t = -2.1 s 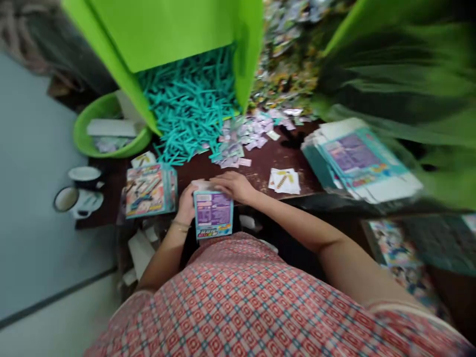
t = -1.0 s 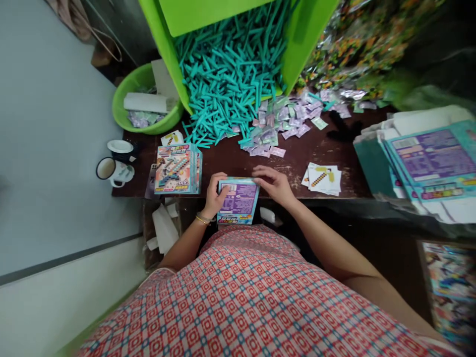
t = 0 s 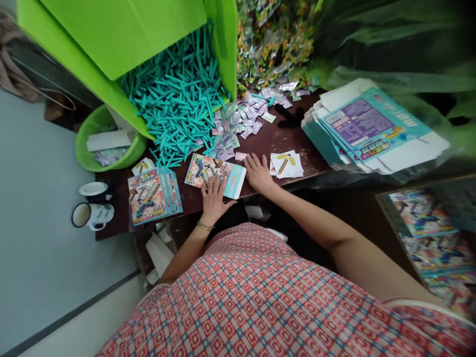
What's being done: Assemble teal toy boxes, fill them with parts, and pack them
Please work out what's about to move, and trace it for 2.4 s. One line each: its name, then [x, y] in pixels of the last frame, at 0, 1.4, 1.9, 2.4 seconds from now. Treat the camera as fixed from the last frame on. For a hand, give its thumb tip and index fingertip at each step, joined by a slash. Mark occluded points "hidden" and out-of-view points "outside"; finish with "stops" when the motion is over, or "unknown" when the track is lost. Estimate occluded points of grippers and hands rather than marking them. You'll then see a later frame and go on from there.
left hand: [234, 202]/[226, 180] [205, 186]/[211, 175] [207, 187]/[213, 177] [198, 188]/[205, 174]
right hand: [246, 169]/[242, 159] [286, 173]/[281, 172] [286, 162]/[277, 162] [238, 171]/[232, 158]

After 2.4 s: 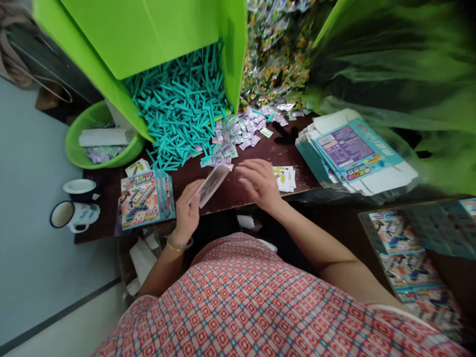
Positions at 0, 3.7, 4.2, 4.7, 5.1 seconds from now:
teal toy box: [213, 184] [200, 184] [200, 184] [202, 186] [193, 183]
clear bag of colorful parts: hidden [209, 166] [216, 168] [218, 169] [222, 170]
teal plastic stick: hidden [264, 113] [222, 165] [230, 164] [240, 162]
black plastic toy frame: [286, 134] [225, 165] [230, 174] [229, 162] [228, 149]
left hand: [198, 196]/[205, 182] [213, 160]/[213, 160] [223, 162]/[222, 162] [227, 199]/[226, 184] [181, 178]/[189, 173]
right hand: [237, 183]/[232, 170] [257, 109]/[257, 107] [224, 172]/[226, 166] unknown

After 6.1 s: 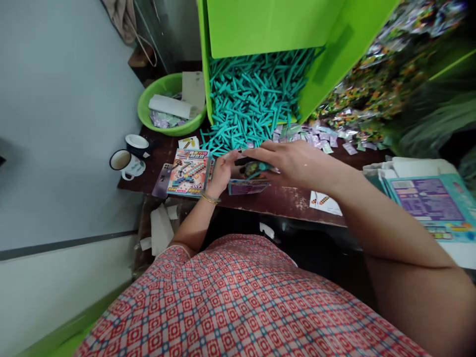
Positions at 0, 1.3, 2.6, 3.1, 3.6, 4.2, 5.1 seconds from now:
teal toy box: [248, 180] [253, 183] hidden [195, 167] [194, 163] stops
teal toy box: [435, 203] [435, 203] [435, 203] [427, 204] [437, 175] [274, 182] [254, 211]
left hand: [239, 150]/[238, 161] [248, 174]/[251, 167] unknown
right hand: [257, 170]/[238, 157] [260, 180]/[248, 169] [316, 168]/[319, 145] [387, 197]/[397, 184] [404, 189]/[395, 171] [282, 180]/[275, 175] [259, 188]/[249, 186]

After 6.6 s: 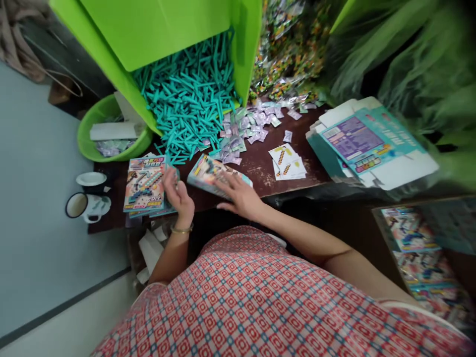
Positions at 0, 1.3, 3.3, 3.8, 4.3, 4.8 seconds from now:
teal toy box: [216, 178] [209, 176] [220, 167] [219, 174] stops
clear bag of colorful parts: hidden hidden [246, 118] [210, 155] [228, 169] [243, 192]
teal plastic stick: hidden hidden hidden [230, 99] [227, 155] [245, 198]
left hand: [186, 181]/[181, 169] [190, 174]/[197, 179] [228, 146]/[231, 145] [212, 149]/[214, 151] [229, 154]/[229, 161] [256, 190]/[250, 185]
right hand: [222, 199]/[218, 178] [298, 153]/[296, 158] [247, 105]/[244, 105] [221, 111]/[221, 108] [230, 166]/[231, 163] [242, 184]/[236, 179]

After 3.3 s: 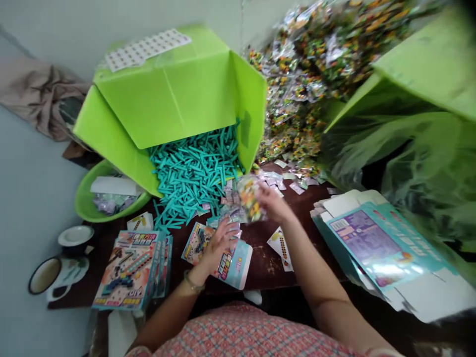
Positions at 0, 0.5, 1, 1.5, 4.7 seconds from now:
teal toy box: [217, 255] [216, 261] [216, 261] [216, 261] [230, 291]
clear bag of colorful parts: [249, 198] [207, 236] [227, 254] [241, 294] hidden
teal plastic stick: hidden [234, 172] [226, 234] [243, 304] hidden
left hand: [227, 233]/[232, 223] [210, 231]/[212, 229] [228, 241]/[228, 245] [257, 296]/[251, 281] [202, 299]/[218, 282]
right hand: [250, 189]/[247, 183] [225, 182]/[225, 177] [228, 249]/[230, 243] [240, 288]/[234, 272] outside

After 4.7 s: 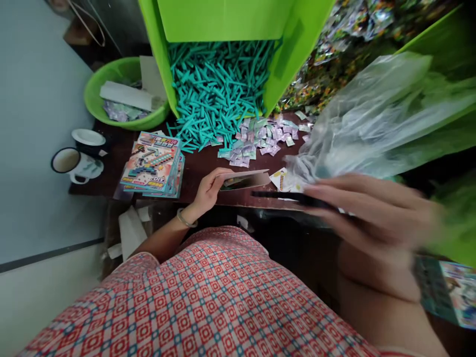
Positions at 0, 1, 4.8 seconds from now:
teal toy box: [244, 180] [234, 171] hidden
large translucent plastic bag: [372, 124] [372, 124] [424, 92]
left hand: [226, 173]/[234, 174] [226, 171]/[229, 164] unknown
right hand: [294, 204]/[283, 186] [248, 165]/[240, 150] [448, 86]/[462, 79]

